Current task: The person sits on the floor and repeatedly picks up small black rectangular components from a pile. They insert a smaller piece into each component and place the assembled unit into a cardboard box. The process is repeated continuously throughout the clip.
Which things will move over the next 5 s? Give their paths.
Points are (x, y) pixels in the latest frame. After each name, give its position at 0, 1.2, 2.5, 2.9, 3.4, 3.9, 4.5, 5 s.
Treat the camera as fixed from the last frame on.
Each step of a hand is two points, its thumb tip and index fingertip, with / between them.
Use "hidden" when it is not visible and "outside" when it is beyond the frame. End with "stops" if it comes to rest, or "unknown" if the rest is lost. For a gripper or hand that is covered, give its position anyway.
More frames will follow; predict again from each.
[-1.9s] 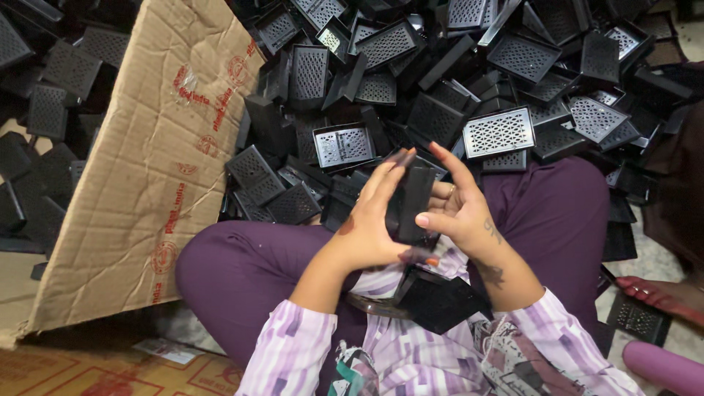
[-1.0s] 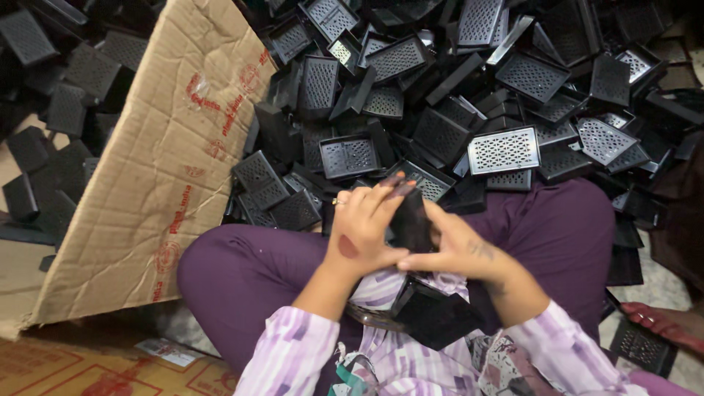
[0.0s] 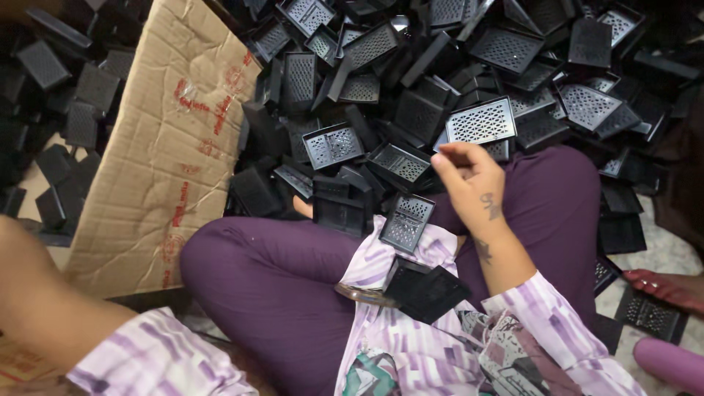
black plastic grater case: (399, 165) (402, 164) (365, 196) (396, 192) (395, 192) (404, 179) (407, 182) (53, 161)
right hand: (437, 158)/(443, 145) (424, 172)/(428, 140) (379, 233)/(378, 181) (408, 201)/(415, 151) (412, 195)/(406, 158) (418, 184)/(429, 141) (437, 170)/(440, 157) (403, 203)/(405, 178)

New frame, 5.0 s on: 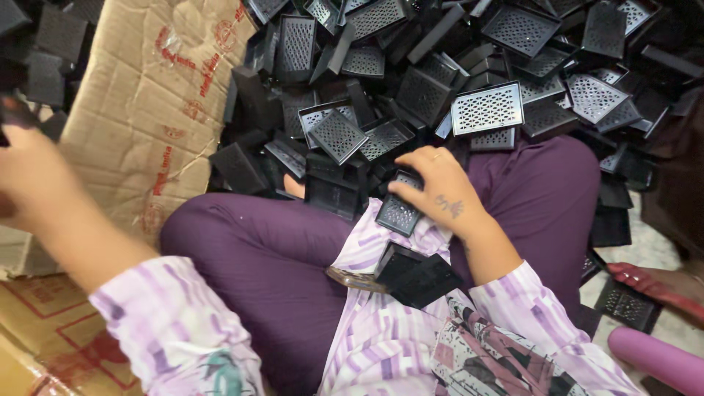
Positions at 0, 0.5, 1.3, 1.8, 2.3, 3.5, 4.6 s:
black perforated grater tray: (400, 207) (405, 187) (390, 158) (396, 153) (369, 143) (381, 152) (27, 121)
black plastic tray: hidden hidden (354, 165) (359, 177) (373, 146) (387, 154) (25, 121)
left hand: (56, 129)/(9, 97) (75, 104)/outside (360, 181)/(363, 142) (368, 212)/(357, 140) (385, 185)/(373, 120) (396, 168)/(382, 123) (58, 132)/(25, 113)
right hand: (399, 187)/(403, 161) (419, 171)/(420, 133) (405, 165)/(408, 144) (453, 130)/(409, 120) (394, 191)/(399, 145) (399, 175)/(406, 143) (386, 170)/(386, 152)

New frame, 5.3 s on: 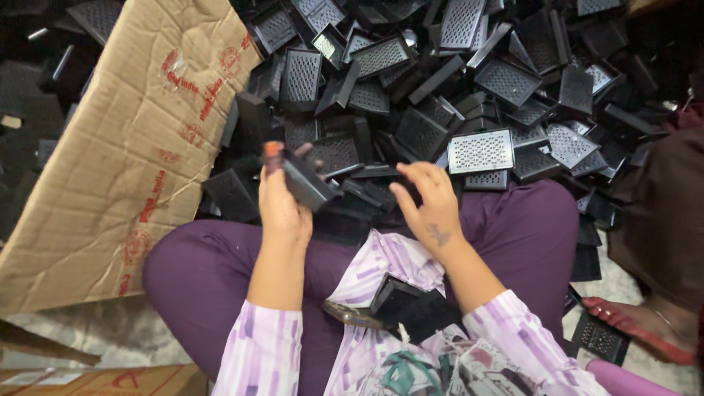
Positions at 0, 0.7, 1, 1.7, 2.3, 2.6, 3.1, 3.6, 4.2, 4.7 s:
black plastic tray: (306, 181) (370, 179) (376, 190) (382, 181) (376, 193) (369, 193) (370, 173) (399, 184) (392, 189) (376, 179)
black perforated grater tray: (380, 174) (381, 177) (386, 189) (391, 180) (384, 194) (376, 195) (377, 177) (403, 187) stops
left hand: (280, 154)/(288, 145) (355, 166)/(377, 164) (368, 175)/(378, 165) (365, 200)/(364, 157) (391, 218)/(387, 155) (396, 230)/(374, 152) (384, 198)/(358, 147) (392, 203)/(383, 166) (395, 210)/(374, 190) (382, 213)/(373, 158)
right hand: (394, 188)/(401, 164) (381, 186)/(386, 144) (382, 202)/(381, 157) (390, 216)/(395, 166) (386, 227)/(390, 178) (381, 232)/(375, 193) (397, 206)/(414, 143) (384, 210)/(413, 146) (403, 195)/(426, 137) (394, 221)/(404, 153)

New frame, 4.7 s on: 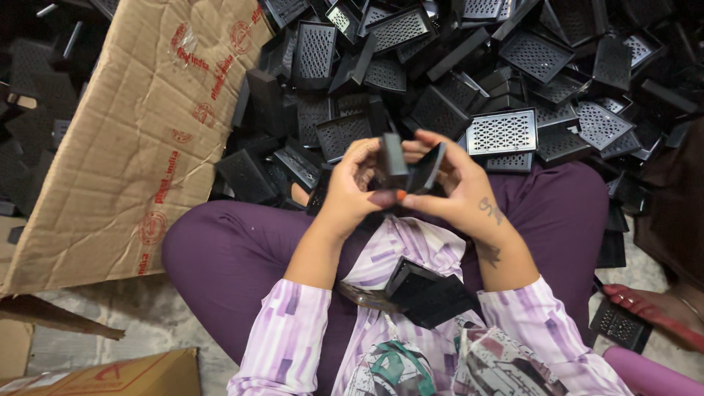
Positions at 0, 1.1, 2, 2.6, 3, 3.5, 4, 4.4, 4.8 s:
black plastic tray: (392, 161) (403, 198) (398, 225) (410, 281) (190, 199) (58, 163) hidden hidden hidden
black perforated grater tray: (426, 169) (412, 198) (402, 228) (412, 284) (194, 201) (63, 165) hidden hidden hidden
black plastic tray: (436, 299) (436, 299) (436, 299) (436, 299) (400, 284) (428, 257) (411, 263) (446, 215) (391, 159)
left hand: (398, 196)/(389, 139) (416, 239)/(410, 161) (376, 253)/(370, 221) (373, 295)/(363, 267) (179, 238)/(130, 228) (55, 166)/(2, 152) (30, 172)/outside (6, 193)/outside (425, 172)/(398, 97)
right hand: (410, 204)/(422, 133) (402, 227)/(407, 172) (420, 226)/(415, 191) (423, 293)/(433, 255) (417, 299)/(399, 227) (438, 252)/(430, 191) (413, 267)/(396, 221) (455, 212)/(443, 187) (414, 144)/(402, 113)

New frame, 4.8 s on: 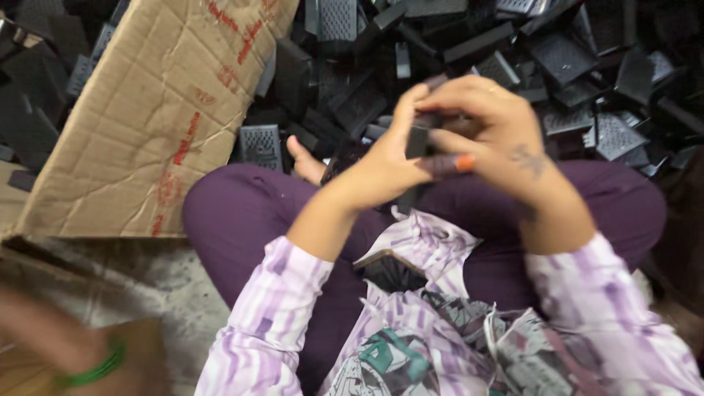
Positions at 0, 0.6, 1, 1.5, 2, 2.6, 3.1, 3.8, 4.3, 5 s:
black plastic tray: (418, 148) (339, 121) (343, 125) (378, 104) (388, 115) (394, 143) (390, 150) (373, 167) (406, 289) (425, 271)
black perforated grater tray: hidden hidden (387, 115) (394, 108) (398, 114) (399, 143) (396, 151) (378, 167) (409, 290) (428, 271)
left hand: (450, 164)/(430, 87) (306, 88)/(323, 83) (310, 97)/(330, 85) (383, 134)/(365, 72) (409, 159)/(387, 75) (381, 111)/(375, 96) (367, 110)/(388, 125) (349, 113)/(362, 136) (338, 101)/(344, 110) (385, 124)/(383, 125)
right hand: (442, 136)/(435, 104) (399, 138)/(410, 127) (399, 144)/(414, 113) (387, 155)/(402, 91) (398, 162)/(405, 107) (391, 177)/(397, 153) (374, 195)/(400, 193) (373, 204)/(400, 201) (418, 258)/(428, 231) (444, 126)/(457, 116)

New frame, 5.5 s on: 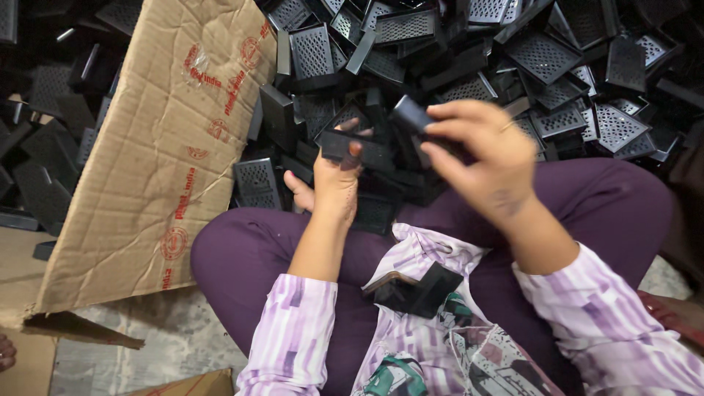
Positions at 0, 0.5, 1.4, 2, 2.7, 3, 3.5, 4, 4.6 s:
black plastic tray: (354, 148) (354, 142) (371, 153) (386, 156) (371, 190) (404, 277) (411, 302) stops
black perforated grater tray: (424, 123) (393, 152) (388, 156) (391, 155) (374, 190) (407, 277) (414, 302) stops
black perforated slicer tray: (341, 130) (341, 130) (341, 130) (341, 130) (341, 130) (345, 134) (346, 127) (327, 141) (340, 131)
black perforated grater tray: hidden hidden hidden hidden hidden hidden hidden (405, 77) (361, 137)
left hand: (362, 148)/(359, 121) (354, 174)/(368, 119) (405, 194)/(382, 132) (350, 152)/(363, 133) (288, 138)/(313, 134) (355, 149)/(315, 120) (354, 154)/(317, 113) (294, 121)/(321, 101) (337, 135)/(350, 113)
right hand: (429, 152)/(434, 131) (404, 191)/(402, 143) (399, 197)/(395, 142) (392, 189)/(427, 176) (385, 217)/(393, 186) (428, 288)/(424, 261) (400, 166)/(393, 129) (415, 104)/(425, 86) (370, 172)/(375, 123)

